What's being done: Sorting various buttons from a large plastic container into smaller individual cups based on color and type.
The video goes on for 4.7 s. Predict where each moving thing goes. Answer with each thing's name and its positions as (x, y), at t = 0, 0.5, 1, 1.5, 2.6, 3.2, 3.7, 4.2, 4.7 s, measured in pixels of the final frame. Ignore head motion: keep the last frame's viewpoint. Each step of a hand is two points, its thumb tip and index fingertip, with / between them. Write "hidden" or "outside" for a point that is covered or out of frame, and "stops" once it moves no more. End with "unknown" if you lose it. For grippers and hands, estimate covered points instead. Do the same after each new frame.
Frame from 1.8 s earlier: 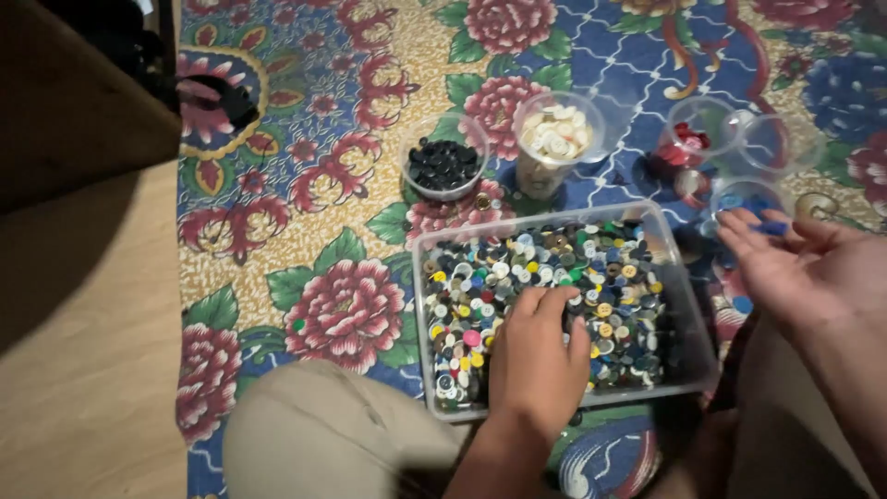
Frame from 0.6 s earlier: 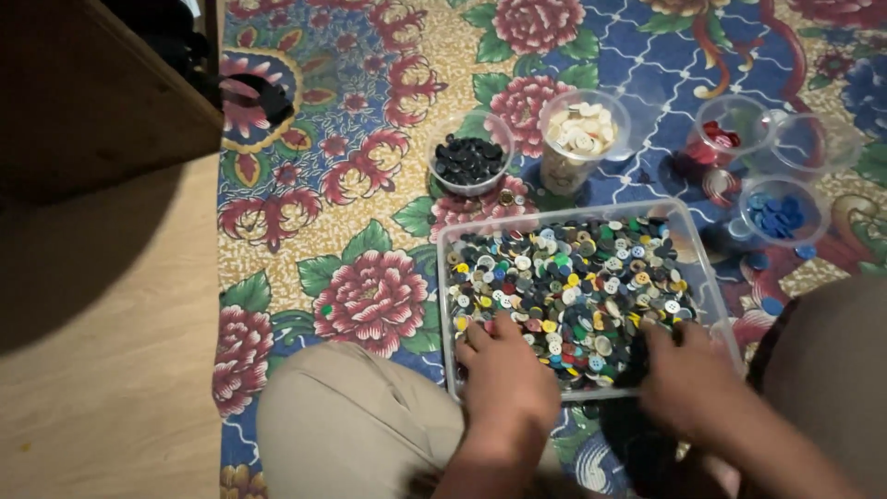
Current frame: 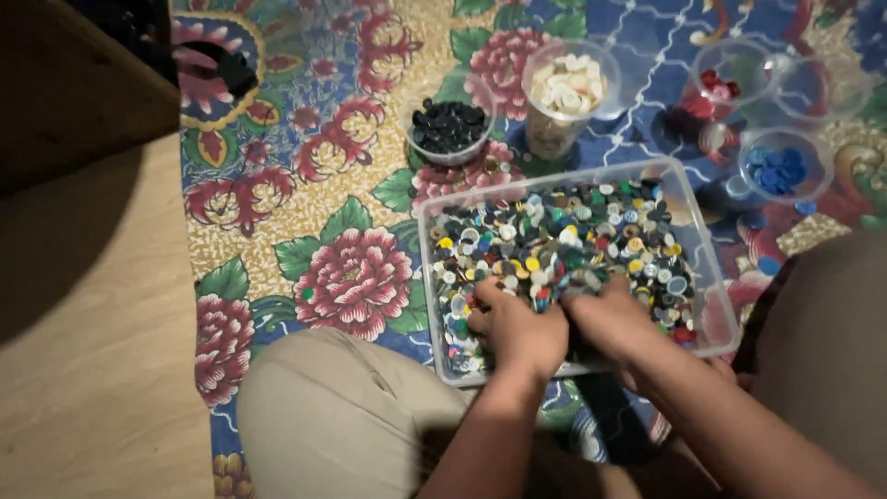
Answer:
left hand: (555, 308)/(500, 283) (537, 255)/(545, 260) (489, 274)/(476, 257) (538, 333)/(518, 291) (529, 331)/(539, 314) (526, 336)/(537, 319) (520, 348)/(533, 330) (520, 310)/(520, 256) (503, 329)/(515, 307)
right hand: (551, 304)/(594, 295) (633, 233)/(626, 239) (663, 264)/(660, 258) (634, 325)/(615, 317) (610, 261)/(615, 246) (661, 293)/(665, 293) (654, 245)/(678, 200) (631, 242)/(643, 227) (671, 264)/(675, 272)

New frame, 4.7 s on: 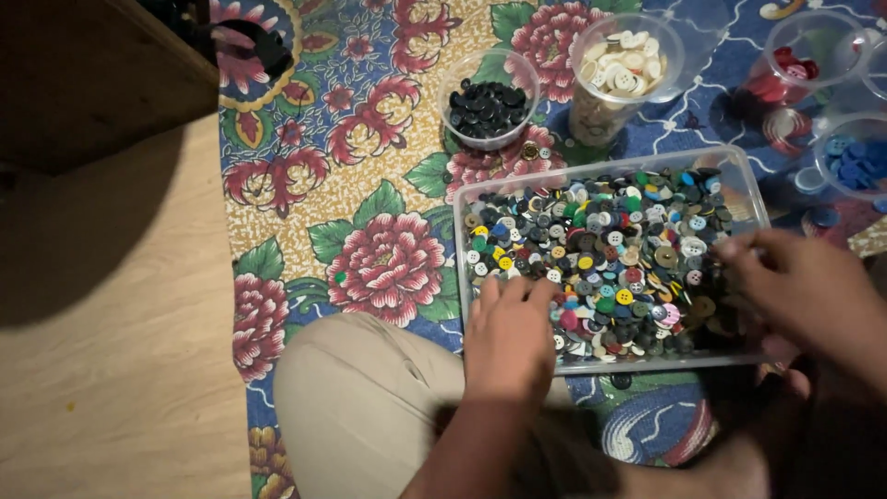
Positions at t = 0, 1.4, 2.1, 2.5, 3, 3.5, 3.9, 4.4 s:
small bunch of white buttons: hidden (681, 295) (724, 276) (752, 263) (803, 214) (870, 149) stops
left hand: (539, 318)/(552, 296) (583, 347)/(587, 324) (631, 309)/(638, 274) (613, 312)/(614, 311) (608, 324)/(615, 319) (594, 330)/(599, 312) (585, 288)/(577, 240) (611, 293)/(609, 238)
right hand: (729, 255)/(733, 264) (682, 309)/(711, 321) (739, 266)/(701, 284) (791, 276)/(742, 229) outside (762, 272)/(745, 219) (649, 308)/(618, 264) (703, 286)/(663, 258)

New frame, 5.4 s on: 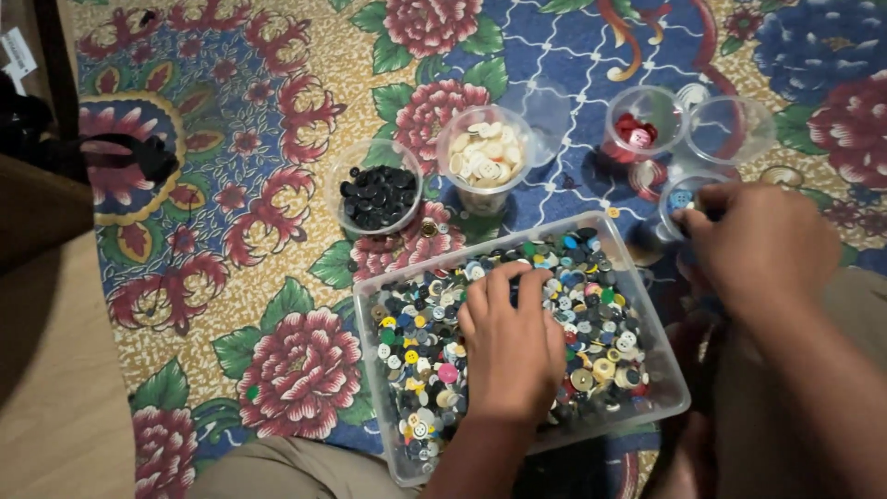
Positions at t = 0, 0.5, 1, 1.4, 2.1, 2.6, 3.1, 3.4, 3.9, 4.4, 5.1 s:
left hand: (547, 319)/(546, 276) (534, 331)/(534, 288) (533, 339)/(533, 299) (529, 342)/(530, 303) (497, 353)/(495, 312) (489, 383)/(483, 332) (483, 409)/(477, 357) (460, 407)/(470, 358) (454, 408)/(463, 361) (478, 386)/(471, 346) (493, 374)/(486, 337)
right hand: (693, 216)/(717, 208) (719, 214)/(723, 208) (735, 204)/(734, 172) (725, 202)/(737, 206) (546, 153)/(546, 133) (533, 359)/(527, 311) (558, 358)/(521, 310) (605, 325)/(577, 297) (594, 331)/(591, 310) (557, 345)/(557, 322) (572, 336)/(575, 321)

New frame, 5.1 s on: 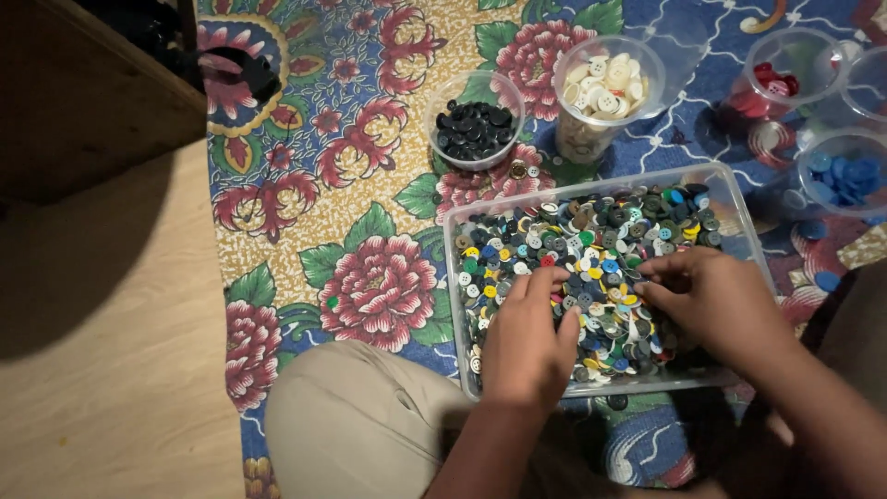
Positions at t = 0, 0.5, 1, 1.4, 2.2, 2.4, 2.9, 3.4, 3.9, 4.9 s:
left hand: (568, 315)/(565, 279) (567, 319)/(561, 282) (597, 341)/(596, 314) (575, 323)/(582, 314) (591, 339)/(589, 334) (604, 334)/(589, 324) (607, 321)/(610, 300) (571, 318)/(566, 298) (544, 329)/(531, 283) (530, 368)/(541, 373)
right hand: (649, 294)/(653, 281) (714, 269)/(713, 247) (676, 321)/(668, 329) (629, 377)/(638, 367) (771, 259)/(726, 248) (757, 268)/(716, 243) outside (614, 330)/(617, 289) (607, 290)/(592, 253) (629, 310)/(614, 300)

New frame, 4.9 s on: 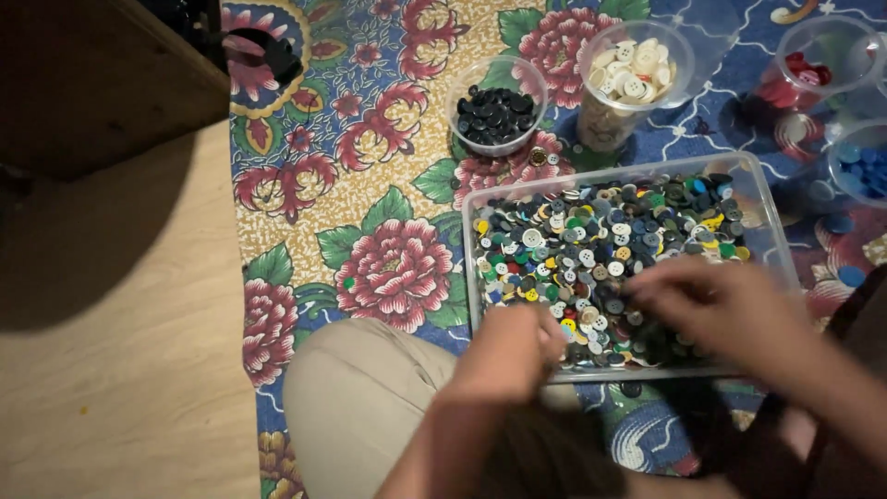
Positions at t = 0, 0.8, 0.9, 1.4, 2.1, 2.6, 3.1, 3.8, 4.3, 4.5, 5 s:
white button: hidden hidden hidden hidden (553, 309) (547, 306) (543, 279) (552, 322) stops
left hand: (548, 357)/(559, 363) (549, 302)/(553, 263) (550, 307)/(558, 261) (568, 314)/(564, 294) (534, 314)/(546, 309) (554, 316)/(561, 315) (541, 282)/(542, 279) (540, 326)/(554, 315) (549, 329)/(555, 316) (546, 328)/(552, 314) (544, 329)/(547, 315)
right hand: (650, 302)/(635, 292) (704, 263)/(660, 257) (653, 308)/(610, 309) (705, 284)/(674, 266) (619, 362)/(618, 342) (683, 311)/(681, 296) (541, 355)/(545, 341) (639, 330)/(612, 284) (650, 312)/(647, 265) (660, 315)/(626, 292) (590, 335)/(560, 298)

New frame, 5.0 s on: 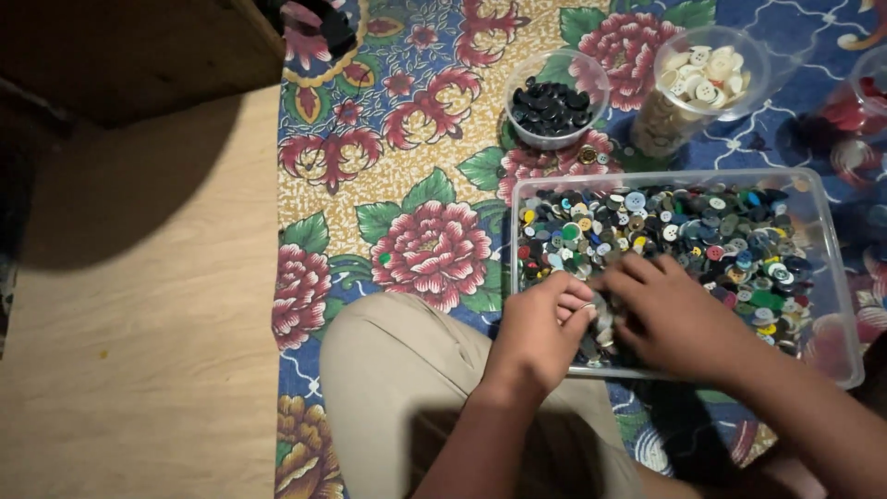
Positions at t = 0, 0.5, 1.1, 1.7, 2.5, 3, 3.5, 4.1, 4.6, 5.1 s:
white button: (590, 309) (596, 301) (602, 291) (683, 166) hidden hidden hidden hidden hidden hidden
white button: hidden hidden (674, 238) (710, 146) hidden hidden hidden hidden hidden hidden
left hand: (584, 315)/(589, 302) (590, 313)/(586, 301) (596, 298)/(601, 283) (671, 163)/(664, 165) (617, 302)/(609, 261) (589, 340)/(606, 290) (586, 341)/(606, 293) (591, 338)/(603, 291) (586, 342)/(604, 301) (586, 338)/(599, 295)
right hand: (626, 329)/(599, 289) (598, 270)/(582, 231) (688, 251)/(692, 242) (720, 153)/(697, 166) (667, 293)/(678, 246) (731, 257)/(738, 209) (761, 264)/(720, 217) (651, 274)/(623, 260) (648, 289)/(609, 256) (713, 232)/(726, 210)

